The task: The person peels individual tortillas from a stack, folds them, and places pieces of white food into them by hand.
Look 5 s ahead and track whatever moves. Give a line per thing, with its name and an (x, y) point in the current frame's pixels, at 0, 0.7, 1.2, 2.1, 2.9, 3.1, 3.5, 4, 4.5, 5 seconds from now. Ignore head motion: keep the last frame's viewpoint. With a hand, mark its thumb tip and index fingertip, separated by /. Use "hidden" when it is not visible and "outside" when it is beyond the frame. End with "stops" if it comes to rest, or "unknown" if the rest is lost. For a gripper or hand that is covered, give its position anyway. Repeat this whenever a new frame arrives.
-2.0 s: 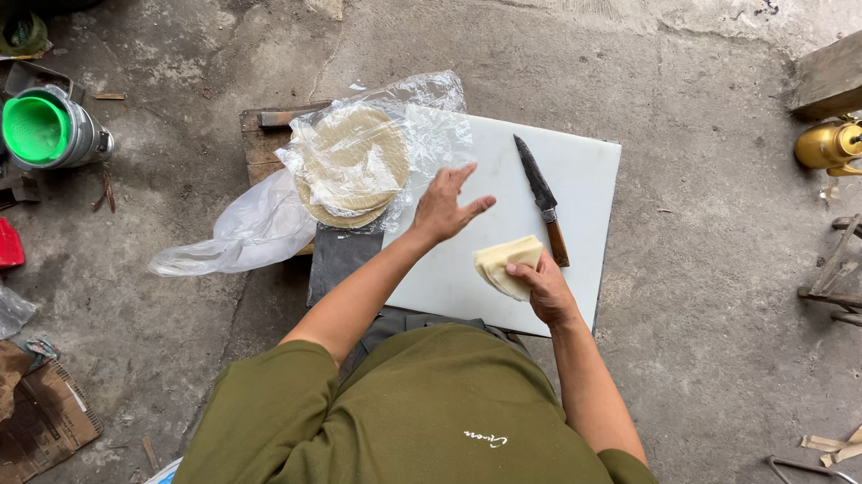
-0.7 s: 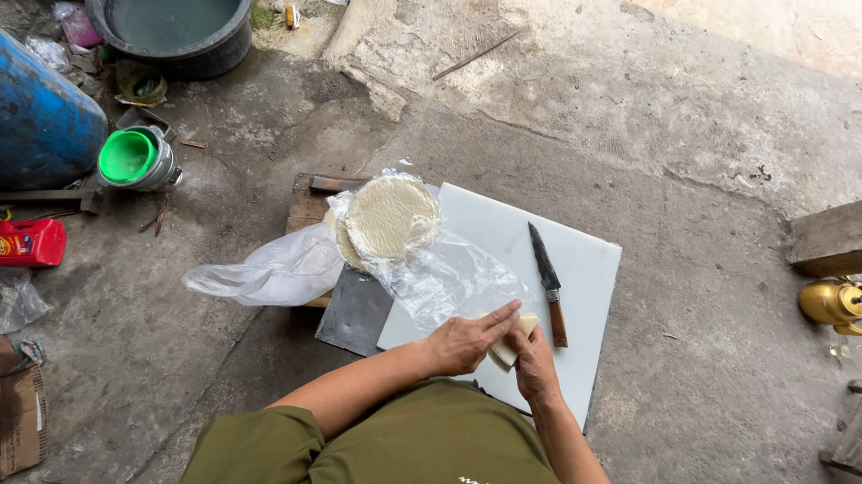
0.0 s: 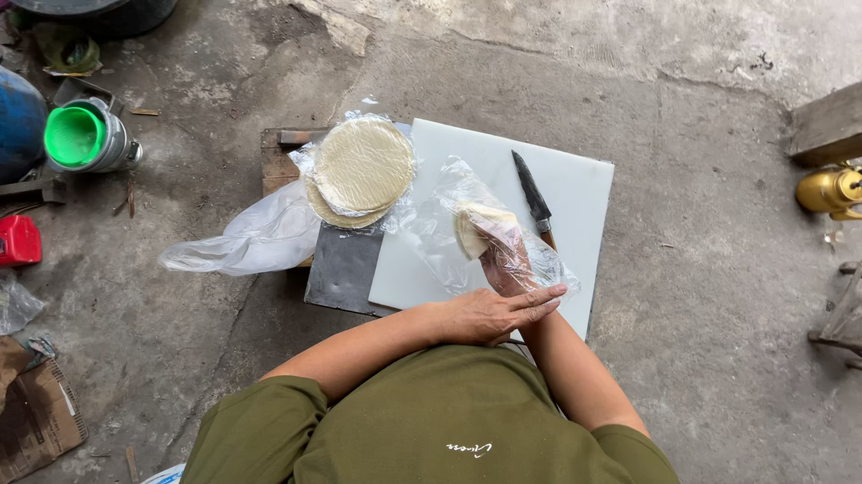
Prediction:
stack of triangular tortilla wedges: (482, 227) (484, 215) (479, 218) (468, 212) (474, 209) (470, 214) (472, 215) (484, 216) (473, 212) (473, 212)
clear plastic wrapper: (492, 242) (522, 272) (509, 274) (500, 271) (496, 272) (496, 276) (489, 271) (495, 263) stops
left hand: (501, 324)/(553, 298) (468, 225)/(430, 170) (450, 259)/(449, 234) (434, 243)/(447, 206) (442, 230)/(463, 212) (445, 231)/(468, 215) (445, 235)/(474, 204) (454, 241)/(475, 191) (455, 252)/(464, 212) (414, 239)/(406, 211)
right hand: (493, 227)/(492, 215) (489, 220)/(488, 209) (488, 217)/(485, 214) (470, 215)/(467, 211) (481, 250)/(483, 237) (478, 269)/(479, 262) (472, 278)/(470, 254) (501, 303)/(503, 289) (549, 329)/(551, 314) (597, 292)/(603, 283)

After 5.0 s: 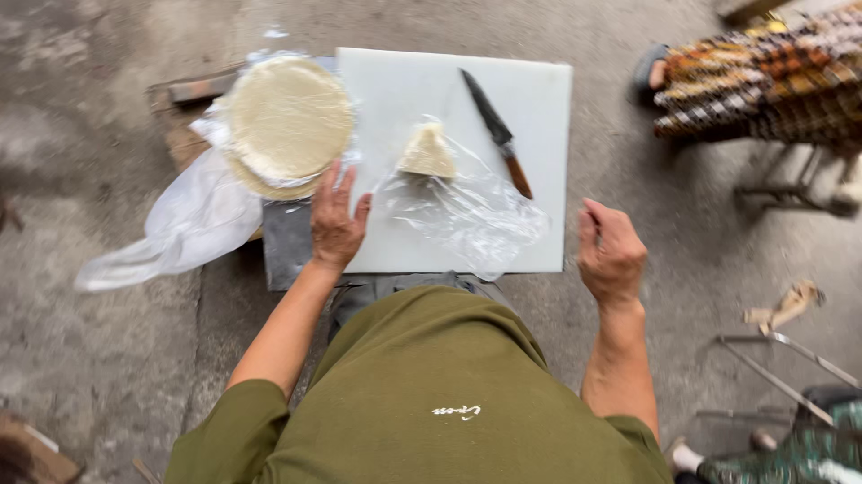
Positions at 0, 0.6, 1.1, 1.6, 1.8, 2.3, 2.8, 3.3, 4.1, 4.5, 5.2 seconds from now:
stack of triangular tortilla wedges: (427, 153) (427, 153) (420, 149) (422, 153) (422, 153) (435, 110) (454, 94) stops
clear plastic wrapper: (465, 208) (465, 208) (465, 203) (427, 202) (427, 202) (466, 173) (486, 148) stops
round tortilla stack: (290, 117) (290, 117) (290, 117) (290, 109) (298, 113) (299, 133) (310, 189) (348, 184) (328, 220) (377, 268) (376, 195)
round tortilla stack in plastic: (276, 190) (276, 190) (276, 190) (308, 179) (312, 183) (315, 200) (320, 243) (313, 195) (320, 145) stops
clear plastic wrapper: (290, 120) (290, 120) (290, 120) (292, 112) (300, 116) (302, 135) (316, 189) (369, 182) (354, 208) (392, 252) (388, 193)
left hand: (368, 196)/(349, 167) (379, 191)/(357, 155) (371, 200)/(387, 175) (288, 149)/(228, 142) (291, 146)/(221, 136) (288, 162)/(256, 145) (295, 199)/(274, 170) (285, 182)/(284, 168) (321, 210)/(318, 155) (366, 245)/(371, 176) (456, 214)/(444, 214)
right hand: (582, 215)/(587, 204) (558, 210)/(564, 196) (414, 205)/(417, 152) (465, 203)/(478, 171) (459, 215)/(467, 172) (433, 137)/(421, 101) (341, 163)/(347, 128) (416, 161)/(424, 158) (397, 275)/(393, 267) (435, 199)/(436, 192) (443, 225)/(442, 223)

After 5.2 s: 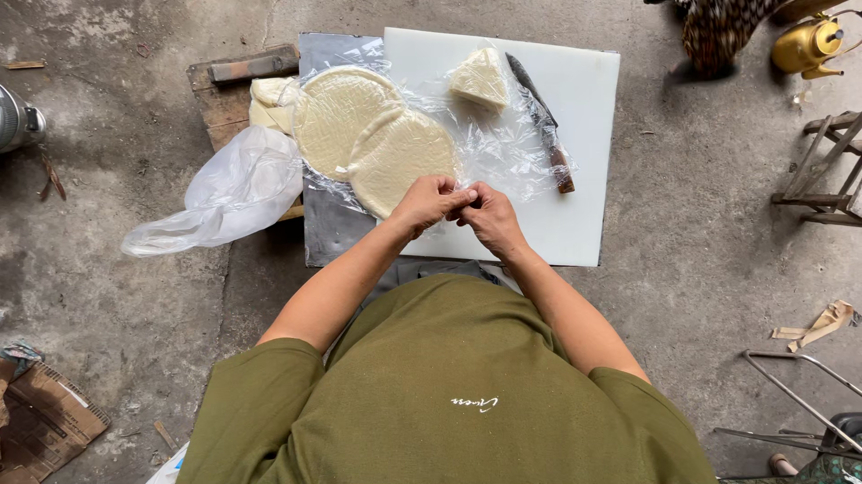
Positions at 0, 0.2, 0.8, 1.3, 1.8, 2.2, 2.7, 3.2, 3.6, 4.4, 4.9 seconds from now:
round tortilla stack: (401, 163) (410, 172) (410, 172) (424, 197) (443, 205) (410, 172) (404, 175) (412, 175) (426, 199) (437, 197) (432, 202)
clear plastic wrapper: (408, 168) (411, 171) (415, 183) (436, 190) (453, 208) (418, 181) (415, 177) (417, 178) (445, 198) (459, 184) (457, 193)
left hand: (473, 195)/(459, 196) (461, 192)/(456, 201) (472, 184)/(468, 179) (533, 219)/(529, 207) (409, 156)/(412, 159) (438, 168)/(401, 142) (469, 189)/(466, 192) (508, 209)/(506, 203) (417, 152)/(385, 118) (403, 151)/(396, 147) (389, 146)/(387, 144)
right hand: (459, 205)/(458, 203) (460, 215)/(466, 219) (465, 221)/(455, 208) (395, 224)/(393, 167) (473, 165)/(437, 159) (462, 192)/(447, 189) (467, 197)/(468, 198) (384, 224)/(363, 183) (416, 231)/(403, 196) (453, 190)/(476, 155) (459, 201)/(469, 169)

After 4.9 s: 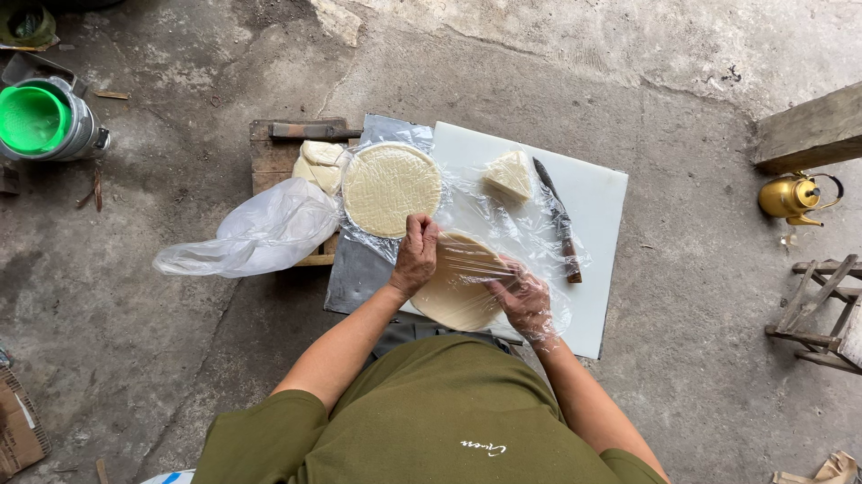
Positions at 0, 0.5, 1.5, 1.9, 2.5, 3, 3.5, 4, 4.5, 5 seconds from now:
round tortilla stack: (461, 280) (465, 270) (595, 240) (502, 262) (476, 273) (480, 273) (483, 265) stops
clear plastic wrapper: (485, 276) (465, 255) (439, 244) (428, 267) (436, 336) (331, 293) hidden hidden hidden hidden
translucent white plastic bag: (265, 231) (265, 231) (265, 231) (265, 231) (265, 231) (265, 231) (281, 242) (284, 243) (288, 244) (273, 244)
left hand: (433, 226)/(430, 223) (394, 204)/(392, 206) (392, 186)/(366, 164) (422, 256)/(410, 225) (408, 372)/(411, 366) (328, 314)/(319, 295) (264, 274)/(264, 272) (274, 248)/(270, 251) (272, 257)/(247, 266) (274, 230)/(264, 227)
right hand: (486, 283)/(499, 257) (505, 280)/(508, 279) (637, 286)/(647, 270) (539, 269)/(543, 258) (513, 261)/(519, 250) (519, 257)/(536, 237) (515, 264)/(531, 238) (527, 271)/(544, 249) stops

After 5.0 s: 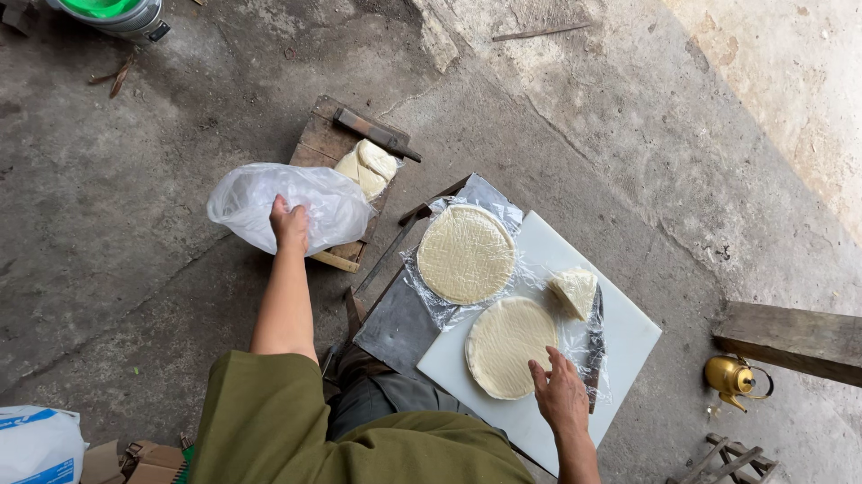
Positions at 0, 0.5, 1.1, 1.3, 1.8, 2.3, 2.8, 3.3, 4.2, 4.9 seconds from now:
round tortilla stack: (512, 347) (512, 347) (512, 347) (512, 347) (512, 347) (512, 347) (512, 347) (512, 347) (512, 347) (513, 318)
left hand: (297, 194)/(285, 184) (316, 196)/(312, 193) (332, 192)/(295, 182) (346, 214)/(309, 191) (340, 253)/(320, 221) (330, 245)/(306, 217) (325, 242)/(298, 217) (326, 240)/(299, 213) (331, 244)/(309, 216) (455, 326)/(471, 299)
right hand: (533, 364)/(552, 349) (532, 367)/(552, 352) (526, 366)/(544, 351) (525, 366)/(545, 351) (520, 364)/(538, 348) (522, 363)/(541, 344) (522, 362)/(539, 344) (518, 359)/(534, 341) (512, 348)/(527, 332) (496, 336)/(527, 327)

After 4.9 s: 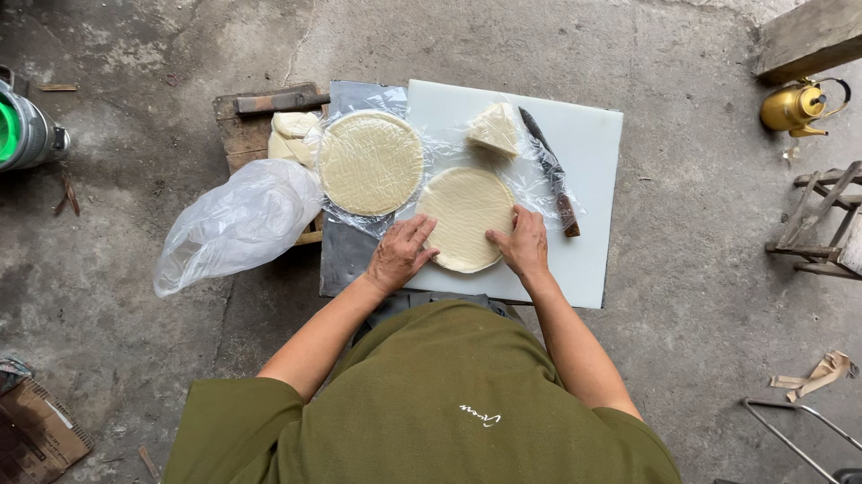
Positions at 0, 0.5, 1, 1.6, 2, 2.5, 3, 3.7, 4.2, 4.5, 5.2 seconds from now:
round tortilla stack: (466, 219) (468, 220) (442, 227) (454, 199) (479, 249) (477, 247) (490, 246) (526, 236) (513, 227) (514, 243) (513, 224)
left hand: (434, 252)/(431, 221) (432, 255)/(427, 220) (392, 195)/(427, 186) (390, 174)/(431, 162) (460, 215)/(450, 210) (455, 208)/(441, 205) (465, 233)/(449, 225) (499, 228)/(504, 174) (486, 218)/(488, 163) (483, 230)/(500, 179) (485, 211)/(486, 155)
right hand: (488, 234)/(517, 206) (494, 216)/(508, 209) (453, 297)/(464, 283) (480, 245)/(475, 221) (541, 216)/(512, 226) (525, 226)/(507, 235) (512, 232)/(512, 213) (509, 213)/(534, 175) (499, 222)/(512, 185) (501, 219)/(521, 183) (522, 210)/(521, 172)

